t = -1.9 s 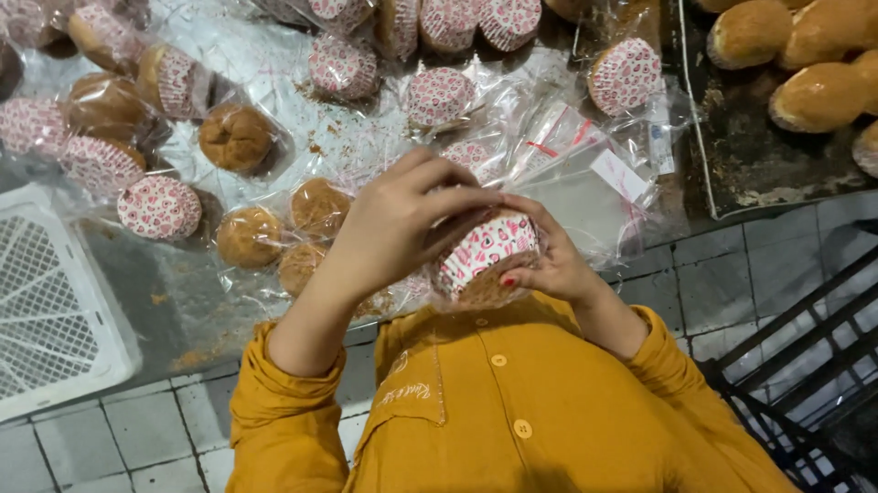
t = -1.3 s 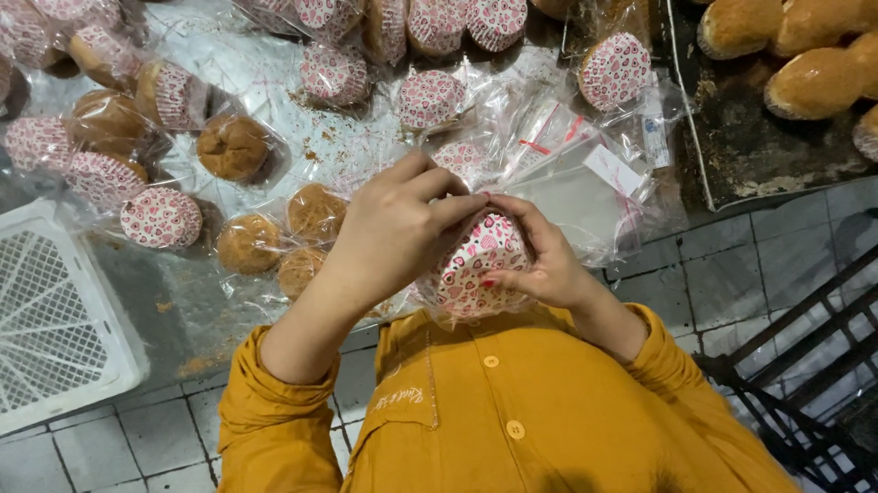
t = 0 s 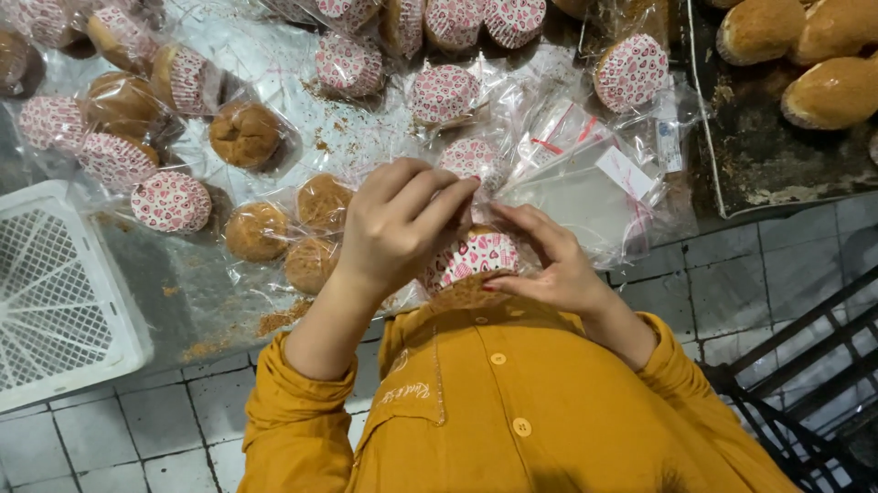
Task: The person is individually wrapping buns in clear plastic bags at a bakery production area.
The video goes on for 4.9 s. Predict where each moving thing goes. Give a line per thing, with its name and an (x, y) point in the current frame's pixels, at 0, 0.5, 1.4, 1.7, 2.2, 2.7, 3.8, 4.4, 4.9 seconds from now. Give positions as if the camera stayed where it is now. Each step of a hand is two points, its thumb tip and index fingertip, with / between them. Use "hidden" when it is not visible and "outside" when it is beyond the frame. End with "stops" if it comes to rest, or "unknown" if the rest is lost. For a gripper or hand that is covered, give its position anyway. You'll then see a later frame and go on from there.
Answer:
bagged bun in pink patterned paper cup: (471, 264) (492, 212) (476, 226) (480, 224) (458, 168) (479, 248) (123, 71) hidden hidden
bagged bun in pink patterned paper cup: (444, 95) (444, 95) (444, 95) (444, 95) (444, 95) (444, 95) (444, 95) (465, 83) (423, 50)
left hand: (472, 193)/(471, 183) (72, 255)/(69, 203) (429, 220)/(426, 183) (421, 214)/(437, 205) (376, 185)/(403, 190) (442, 271)/(433, 237) (136, 104)/(116, 108) (473, 122)/(451, 119) (424, 77)/(422, 77)
right hand: (481, 284)/(493, 206) (515, 250)/(538, 189) (502, 256)/(530, 187) (548, 216)/(527, 194) (543, 172)/(535, 173) (540, 249)/(532, 226) (530, 193)/(532, 181) (521, 191)/(522, 181) (521, 145)/(537, 109)

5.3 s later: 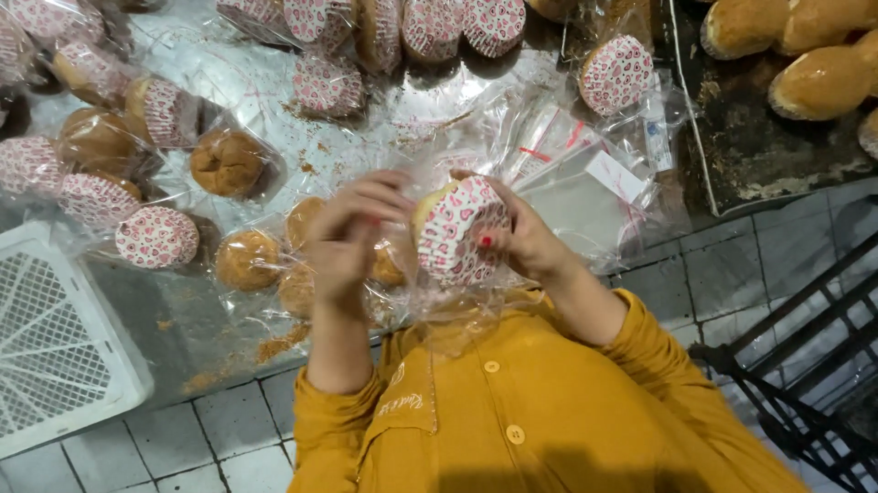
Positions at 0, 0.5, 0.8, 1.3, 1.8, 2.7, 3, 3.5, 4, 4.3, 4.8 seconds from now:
bagged bun in pink patterned paper cup: (460, 230) (477, 297) (475, 326) (460, 329) (481, 264) (449, 194) (459, 252) (454, 267) hidden hidden hidden
left hand: (380, 215)/(389, 218) (476, 232)/(475, 215) (496, 256)/(496, 238) (428, 284)/(417, 251) (367, 268)/(365, 203) (426, 276)/(420, 247) (432, 265)/(418, 232) (454, 298)/(456, 238) (304, 162)/(305, 128) (474, 208)/(452, 140) (420, 203)/(435, 189)
right hand: (477, 241)/(461, 170) (483, 325)/(493, 218) (475, 355)/(496, 238) (464, 357)/(484, 226) (493, 290)/(553, 173) (523, 255)/(517, 223) (507, 243)/(505, 209) (476, 270)/(472, 262) (505, 224)/(506, 211) (520, 220)/(520, 208) (485, 201)/(522, 149)

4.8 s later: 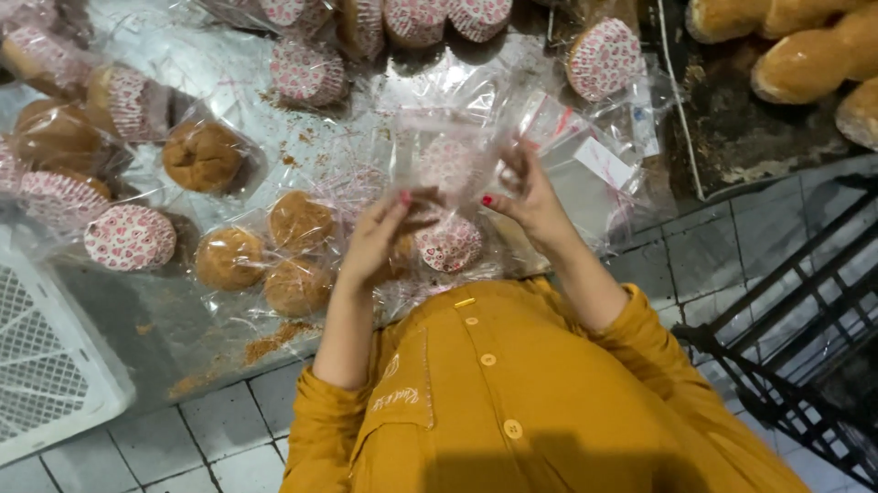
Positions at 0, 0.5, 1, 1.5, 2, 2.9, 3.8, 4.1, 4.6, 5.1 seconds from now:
bun in pink patterned paper cup: (479, 12) (479, 12) outside (556, 2) (521, 208) (450, 242) (494, 380) (492, 297) (475, 288) (440, 217)
clear plastic bag: (442, 157) (526, 238) (450, 218) (355, 157) (495, 145) (453, 242) (488, 351) (489, 296) (475, 285) (444, 214)
left hand: (413, 198)/(427, 183) (496, 225)/(502, 221) (427, 222)/(424, 207) (343, 164)/(341, 148) (468, 175)/(485, 160) (464, 238)/(486, 223) (511, 270)/(502, 259) outside (414, 256)/(430, 238) (369, 238)/(405, 223)
right hand: (479, 195)/(515, 141) (540, 243)/(533, 211) (472, 41)/outside (554, 14)/outside (536, 234)/(522, 185) (541, 218)/(565, 154) (499, 407)/(501, 246) (496, 317)/(559, 174) (514, 265)/(531, 178) (537, 203)/(518, 182)

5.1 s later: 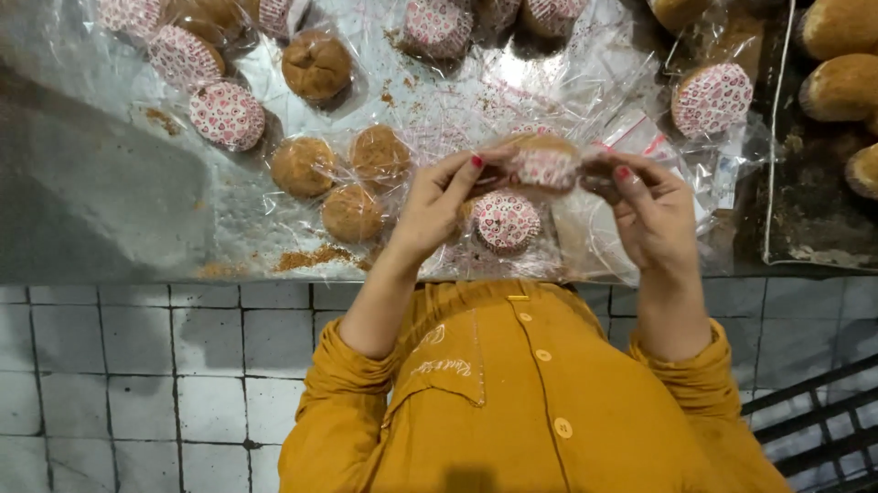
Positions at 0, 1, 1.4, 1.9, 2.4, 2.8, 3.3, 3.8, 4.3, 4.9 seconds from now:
bun in pink patterned paper cup: (540, 162) (513, 223) hidden hidden hidden hidden hidden hidden hidden hidden
clear plastic bag: (540, 164) (514, 225) hidden hidden hidden hidden hidden hidden hidden hidden
bagged golden bun in paper cup: (379, 153) (379, 153) (379, 153) (372, 142) (470, 221) (499, 237) (515, 259) (537, 220) (552, 210) (537, 136)
left hand: (471, 157)/(503, 159) (503, 267)/(526, 193) (241, 63)/(235, 52) (397, 166)/(400, 158) (408, 163)/(401, 157) (520, 171)/(518, 168) (543, 164)/(548, 155) (224, 62)/(239, 29) (529, 147)/(538, 126) (443, 139)/(492, 146)
right hand: (630, 184)/(616, 162) (535, 226)/(543, 209) (615, 192)/(623, 178) (514, 209)/(523, 182) (474, 256)/(479, 149) (503, 257)/(518, 165) (517, 303)/(544, 169) (526, 248)/(590, 143) (561, 223)/(616, 129) (643, 165)/(608, 160)

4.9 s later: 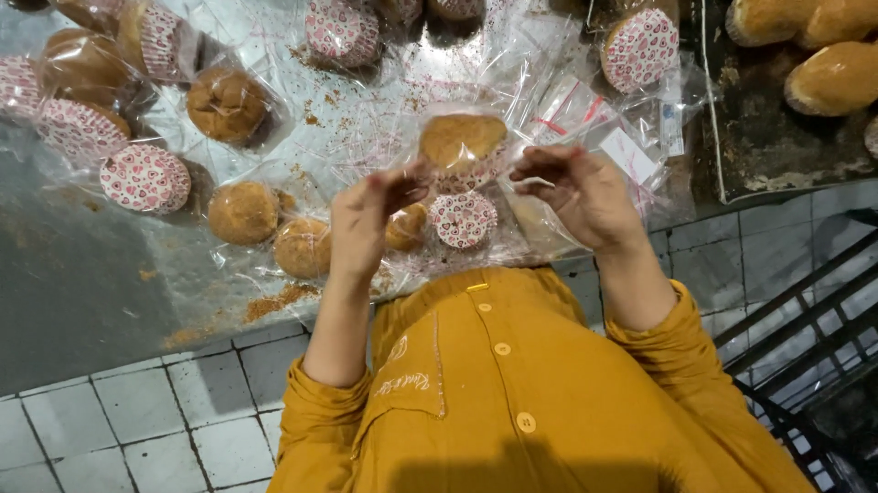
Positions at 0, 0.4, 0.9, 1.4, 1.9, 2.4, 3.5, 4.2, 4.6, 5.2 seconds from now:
bagged golden bun in paper cup: (462, 151) (469, 221) (458, 197) (377, 180) hidden hidden hidden hidden hidden hidden
bagged golden bun in paper cup: (403, 226) (403, 226) (403, 226) (401, 221) (398, 217) (447, 190) (517, 268) (571, 240) (592, 246) (644, 305)
left hand: (364, 180)/(420, 171) (438, 242)/(427, 209) (427, 202)/(406, 164) (367, 192)/(370, 156) (397, 243)/(412, 198) (456, 258)/(388, 167) (515, 199)/(556, 204) (555, 217)/(548, 130) (559, 276)/(536, 165) (689, 269)/(711, 251)
right hand: (577, 155)/(541, 157) (531, 238)/(519, 208) (488, 187)/(492, 157) (500, 196)/(503, 194) (491, 205)/(495, 191) (457, 239)/(473, 151) (539, 284)/(570, 154) (583, 236)/(594, 192) (581, 294)/(657, 189) (572, 347)/(676, 254)

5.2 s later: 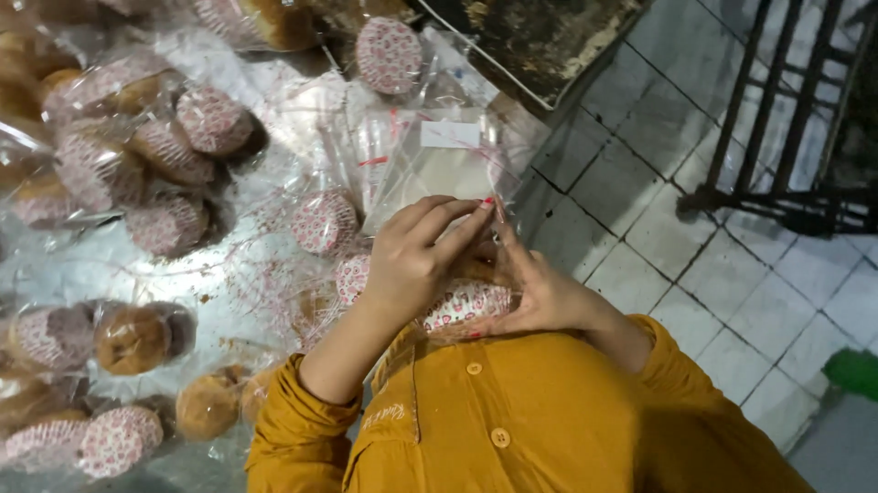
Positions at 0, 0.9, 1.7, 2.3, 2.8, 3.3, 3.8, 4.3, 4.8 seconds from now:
bagged golden bun in paper cup: (466, 294) (418, 296) (367, 314) (346, 282) (256, 326) hidden hidden hidden hidden
bagged bun in pink patterned paper cup: (324, 222) (324, 222) (324, 222) (324, 222) (324, 222) (324, 222) (327, 226) (359, 231) (358, 216)
left hand: (487, 234)/(488, 209) (176, 334)/(156, 323) (307, 345)/(333, 325) (324, 312)/(292, 292) (254, 351)/(236, 311) (330, 240)/(308, 244) (347, 254)/(317, 225) (326, 247)/(295, 224) (321, 204)/(322, 200)
right hand: (479, 344)/(494, 213) (440, 310)/(428, 224) (408, 254)/(392, 250) (374, 257)/(357, 238) (356, 245)/(345, 240) (371, 219)/(363, 205) (349, 263)/(289, 219) (368, 273)/(324, 208) (373, 245)/(333, 206)

